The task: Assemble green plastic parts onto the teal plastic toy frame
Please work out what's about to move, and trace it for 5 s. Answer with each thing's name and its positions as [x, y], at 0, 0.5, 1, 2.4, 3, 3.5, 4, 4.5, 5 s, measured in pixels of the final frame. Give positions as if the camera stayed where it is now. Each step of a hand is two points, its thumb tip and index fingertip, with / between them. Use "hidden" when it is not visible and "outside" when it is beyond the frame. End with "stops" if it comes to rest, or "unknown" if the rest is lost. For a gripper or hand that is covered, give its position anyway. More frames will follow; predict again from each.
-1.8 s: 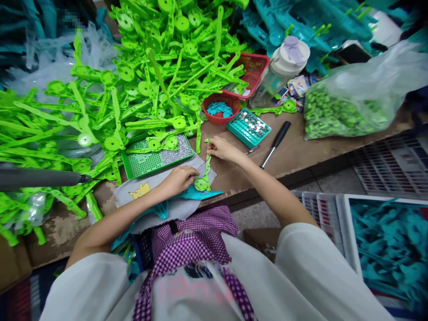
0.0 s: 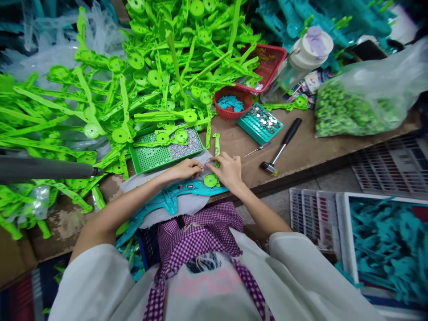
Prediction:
left hand: [201, 169]/[202, 174] [198, 165]/[201, 168] [203, 169]/[208, 168] [215, 165]/[214, 167] stops
right hand: [208, 161]/[210, 162] [213, 163]/[208, 161] [218, 166]/[218, 169] [218, 164]/[218, 167] [217, 164]/[217, 160] [216, 166]/[213, 161] [220, 151]/[219, 154] [218, 151]/[217, 154] [220, 150]/[215, 151]

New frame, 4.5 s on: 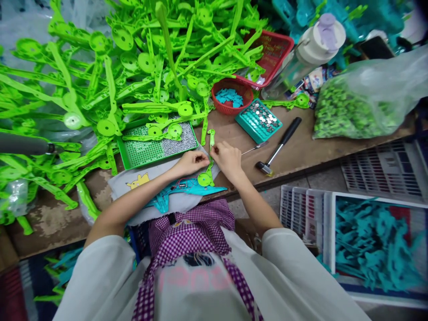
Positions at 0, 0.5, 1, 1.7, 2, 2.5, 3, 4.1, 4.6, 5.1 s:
left hand: [209, 163]/[208, 164] [207, 164]/[206, 165] [206, 165]/[205, 167] [204, 165]/[204, 167] [205, 165]/[204, 168] [209, 165]/[207, 167] [209, 176]/[207, 166] [211, 165]/[207, 166] [211, 168]/[208, 168] [210, 174]/[208, 155]
right hand: [213, 148]/[212, 151] [215, 147]/[210, 147] [215, 152]/[212, 152] [214, 158]/[207, 154] [213, 164]/[209, 160] [212, 167]/[211, 168] [213, 166]/[212, 168] [210, 165]/[212, 163] [219, 168]/[211, 165] [215, 159]/[210, 157]

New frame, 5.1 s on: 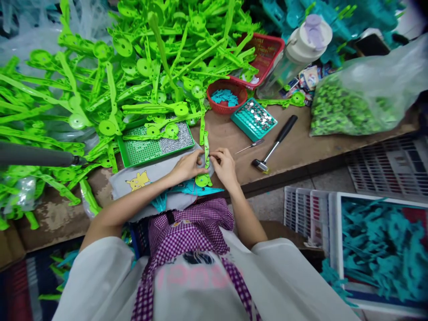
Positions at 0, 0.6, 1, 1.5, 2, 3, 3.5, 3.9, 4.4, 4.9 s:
left hand: [207, 172]/[205, 154] [206, 168]/[208, 153] [197, 171]/[200, 169] [197, 185]/[205, 178] [188, 184]/[195, 177] [190, 182]/[195, 180] [194, 176]/[197, 172] [204, 171]/[207, 172] [190, 168]/[201, 168] [181, 188]/[183, 186]
right hand: [211, 157]/[207, 155] [203, 150]/[208, 145] [206, 150]/[205, 143] [204, 162]/[200, 159] [204, 164]/[199, 159] [200, 176]/[192, 170] [196, 179]/[191, 177] stops

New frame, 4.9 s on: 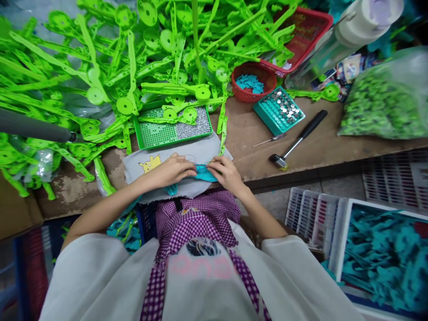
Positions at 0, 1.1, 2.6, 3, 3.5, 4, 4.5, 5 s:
left hand: [195, 174]/[196, 173] [190, 163]/[198, 161] [195, 172]/[193, 173] [190, 162]/[197, 169] [190, 163]/[193, 170] [188, 164]/[192, 171] [201, 171]/[206, 164] [205, 169]/[211, 164]
right hand: [209, 169]/[205, 168] [207, 168]/[205, 168] [201, 174]/[199, 172] [202, 173]/[200, 173] [200, 170]/[200, 173] [271, 115]/[259, 103] [216, 157]/[212, 154] [214, 157]/[212, 156]

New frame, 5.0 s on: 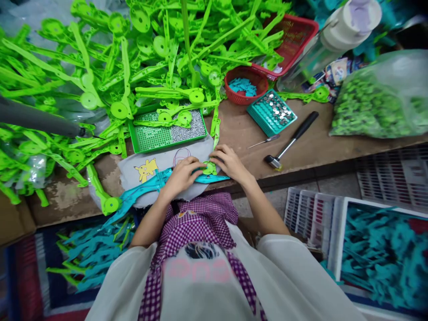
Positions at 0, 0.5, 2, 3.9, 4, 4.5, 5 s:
right hand: [211, 160]/[208, 158] [212, 161]/[209, 158] [226, 143]/[215, 141] [213, 75]/[212, 78] [213, 74]/[210, 77] [244, 153]/[244, 151] [213, 158]/[213, 157]

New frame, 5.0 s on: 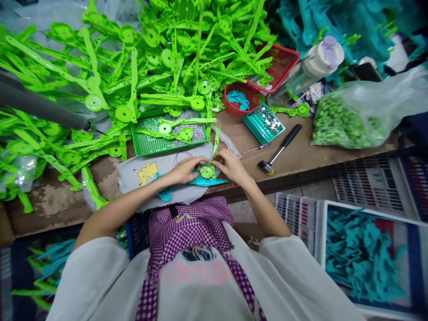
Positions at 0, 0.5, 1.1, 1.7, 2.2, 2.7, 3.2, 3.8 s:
translucent white plastic blade: [229, 144] [229, 144] [228, 141] [228, 146] [227, 151] [219, 151] stops
right hand: [213, 162]/[213, 161] [214, 164]/[214, 164] [216, 157]/[218, 152] [231, 155]/[238, 154] [223, 157]/[225, 157] [215, 157]/[221, 155] [216, 145]/[219, 139] [218, 139]/[217, 141]

